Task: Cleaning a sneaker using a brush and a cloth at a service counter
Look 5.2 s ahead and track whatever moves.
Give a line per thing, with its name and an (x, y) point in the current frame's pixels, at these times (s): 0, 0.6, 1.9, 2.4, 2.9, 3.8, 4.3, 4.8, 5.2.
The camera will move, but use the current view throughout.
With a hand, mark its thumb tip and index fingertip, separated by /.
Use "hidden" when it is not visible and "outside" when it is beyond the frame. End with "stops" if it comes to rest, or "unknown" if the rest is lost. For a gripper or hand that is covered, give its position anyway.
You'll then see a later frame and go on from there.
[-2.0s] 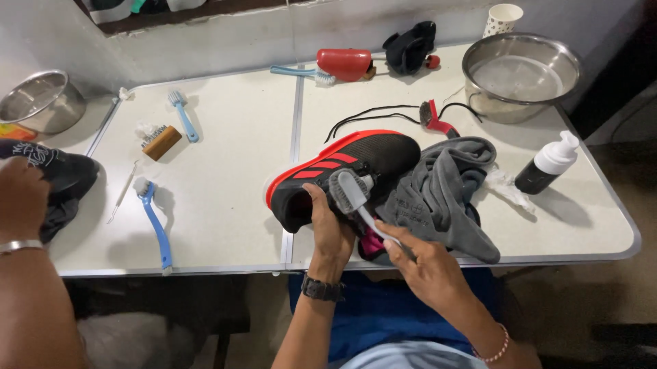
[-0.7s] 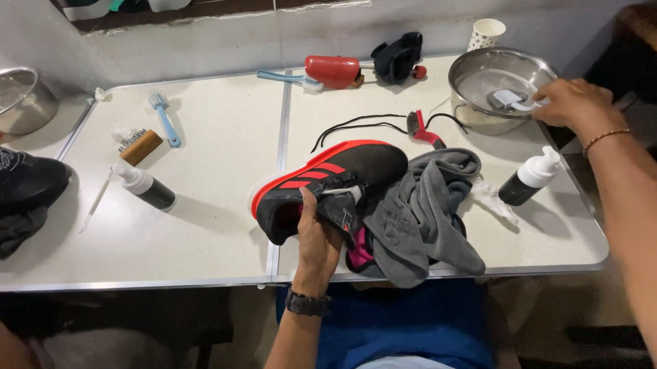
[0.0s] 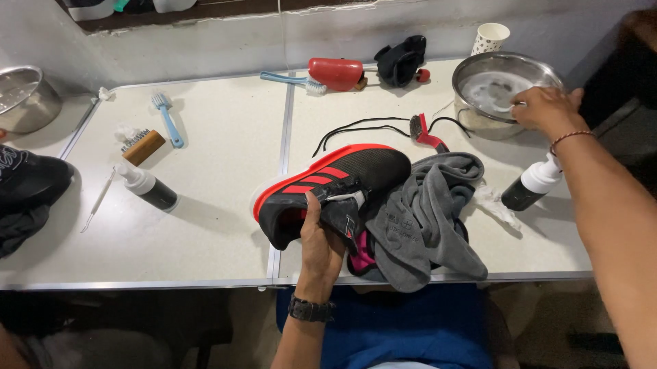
white-handled scrub brush: (511, 100) (524, 105) stops
gray towel: (426, 218) (426, 218) (449, 224) (475, 225) (484, 241) stops
dark gray and pink cloth: (362, 256) (362, 256) (362, 256) (362, 256) (362, 256) (389, 236) (407, 187) (353, 198) (348, 224)
left hand: (308, 192)/(334, 179) (310, 190)/(331, 178) (319, 194)/(327, 183) (321, 190)/(333, 185) (322, 191)/(336, 185) (342, 200)/(339, 200) (336, 195)/(334, 202) (299, 185)/(341, 185) (296, 190)/(336, 200)
right hand: (512, 110)/(512, 103) (456, 139)/(475, 141) (441, 239)/(489, 208) (516, 227)/(524, 228) (442, 274)/(430, 251) (390, 231)/(400, 218) (419, 179)/(438, 170) (351, 191)/(345, 189) (343, 219)/(345, 230)

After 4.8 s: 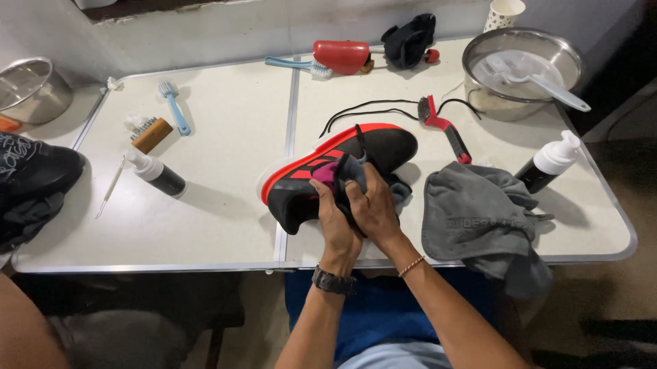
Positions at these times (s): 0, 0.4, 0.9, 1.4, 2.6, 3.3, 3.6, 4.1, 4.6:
black and red sneaker: (335, 167) (340, 170) (338, 175) (339, 177) (340, 175) (338, 180) (342, 179) (344, 175) (344, 173)
dark gray and pink cloth: (357, 182) (352, 208) (375, 180) (355, 229) (358, 229) (379, 221) (380, 222) (361, 251) (375, 226)
left hand: (301, 169)/(344, 169) (297, 174)/(338, 183) (302, 184)/(341, 168) (290, 176)/(344, 169) (291, 175)/(329, 163) (355, 212)/(361, 231) (343, 185)/(354, 198) (337, 184)/(361, 192) (320, 192)/(369, 177)
right hand: (355, 176)/(349, 174) (347, 204)/(349, 215) (382, 173)/(387, 161) (354, 226)/(346, 222) (352, 224)/(349, 219) (391, 193)/(385, 197) (388, 192)/(387, 192) (348, 251)/(345, 240) (393, 193)/(391, 164)

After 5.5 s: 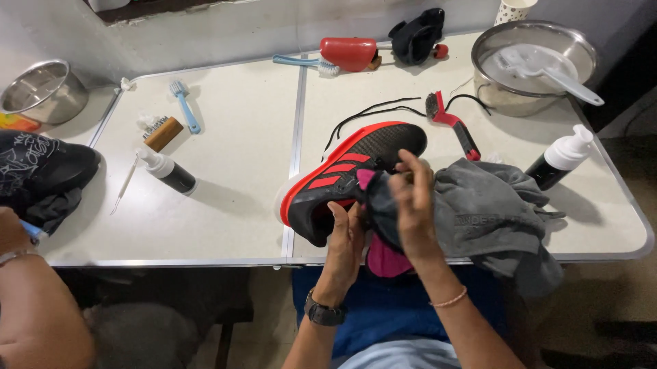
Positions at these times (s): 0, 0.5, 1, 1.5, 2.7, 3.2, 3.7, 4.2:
black and red sneaker: (350, 173) (353, 173) (355, 173) (355, 170) (352, 180) (352, 173) (371, 155) (347, 155)
dark gray and pink cloth: (385, 220) (389, 230) (379, 222) (404, 218) (415, 236) (382, 250) (398, 213) (359, 272)
left hand: (333, 197)/(374, 179) (332, 207)/(373, 190) (340, 200)/(374, 183) (333, 198)/(373, 181) (362, 220)/(365, 214) (354, 195)/(381, 202) (290, 163)/(358, 159) (274, 170)/(327, 155)
right hand: (395, 178)/(402, 153) (381, 176)/(385, 192) (413, 170)/(409, 161) (421, 168)/(416, 171) (436, 191)/(432, 192) (372, 210)/(371, 206) (405, 170)/(407, 163) (369, 252)/(366, 245)

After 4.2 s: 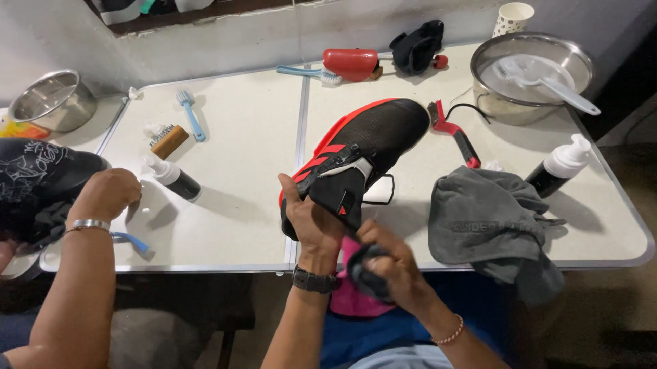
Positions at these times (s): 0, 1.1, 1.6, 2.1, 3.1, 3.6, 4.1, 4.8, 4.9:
black and red sneaker: (351, 161) (361, 176) (358, 186) (352, 183) (350, 173) (341, 170) (346, 190) (344, 215) (345, 220)
dark gray and pink cloth: (362, 275) (380, 213) (391, 218) (381, 228) (398, 246) (418, 233) (430, 227) (369, 150) (321, 150)
left hand: (280, 174)/(332, 160) (305, 173)/(354, 190) (327, 175)/(369, 196) (319, 177)/(364, 179) (318, 166)/(313, 122) (325, 137)/(326, 130) (321, 139)/(328, 137) (319, 163)/(321, 167) (315, 167)/(317, 169)
right hand: (372, 255)/(369, 248) (392, 207)/(384, 204) (362, 212)/(361, 207) (368, 216)/(366, 212) (412, 218)/(410, 223) (450, 196)/(442, 204) (467, 191)/(459, 198) (370, 140)/(374, 122) (318, 170)/(328, 134)

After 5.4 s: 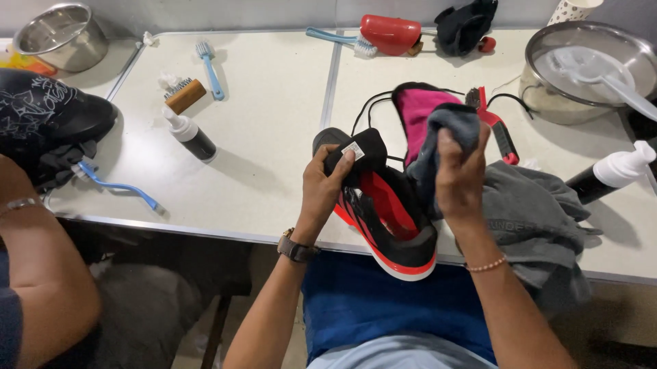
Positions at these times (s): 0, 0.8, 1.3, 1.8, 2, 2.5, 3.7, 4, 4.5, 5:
black and red sneaker: (374, 205) (361, 200) (382, 191) (378, 175) (387, 181) (389, 184) (408, 197) (403, 190) (398, 189) (400, 179)
dark gray and pink cloth: (433, 138) (405, 180) (428, 185) (427, 226) (434, 244) (454, 259) (430, 282) (430, 280) (430, 276) (440, 277)
left hand: (353, 152)/(348, 151) (348, 208)/(325, 192) (366, 199)/(362, 186) (343, 187)/(364, 176) (366, 191)/(378, 179) (381, 204)/(377, 180) (400, 194)/(398, 186) (400, 196)/(397, 183) (389, 192)/(390, 177) (380, 186)/(384, 170)
right hand: (431, 135)/(447, 120) (360, 221)/(386, 202) (383, 197)/(412, 198) (437, 249)/(421, 212) (419, 241)/(419, 216) (450, 213)/(427, 202) (409, 260)/(407, 244) (379, 236)/(381, 215) (388, 223)/(399, 194) (427, 228)/(446, 199)

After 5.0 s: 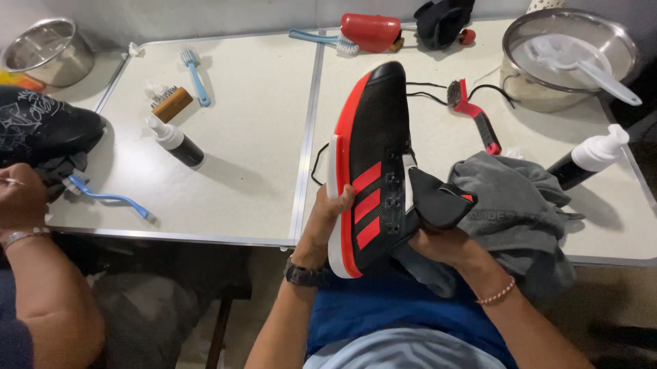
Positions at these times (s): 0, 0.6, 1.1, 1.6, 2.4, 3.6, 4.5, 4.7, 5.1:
black and red sneaker: (376, 172) (372, 175) (375, 188) (393, 191) (392, 186) (402, 194) (346, 206) (350, 206) (376, 213)
dark gray and pink cloth: (426, 266) (444, 268) (432, 230) (450, 282) (442, 272) (438, 177) (425, 78) (435, 98) (435, 98)
left hand: (354, 180)/(361, 164) (352, 171)/(359, 164) (365, 172)/(377, 176) (392, 178)/(391, 181) (378, 176)/(384, 178) (409, 196)/(371, 154) (306, 203)/(340, 191) (311, 205)/(346, 197) (340, 213)/(377, 208)
right hand: (411, 219)/(430, 190) (400, 219)/(417, 188) (421, 216)/(426, 198) (413, 235)/(403, 241) (395, 253)/(392, 225) (406, 140)/(420, 133) (414, 61)/(437, 41) (456, 164)/(485, 132) (424, 231)/(430, 187)

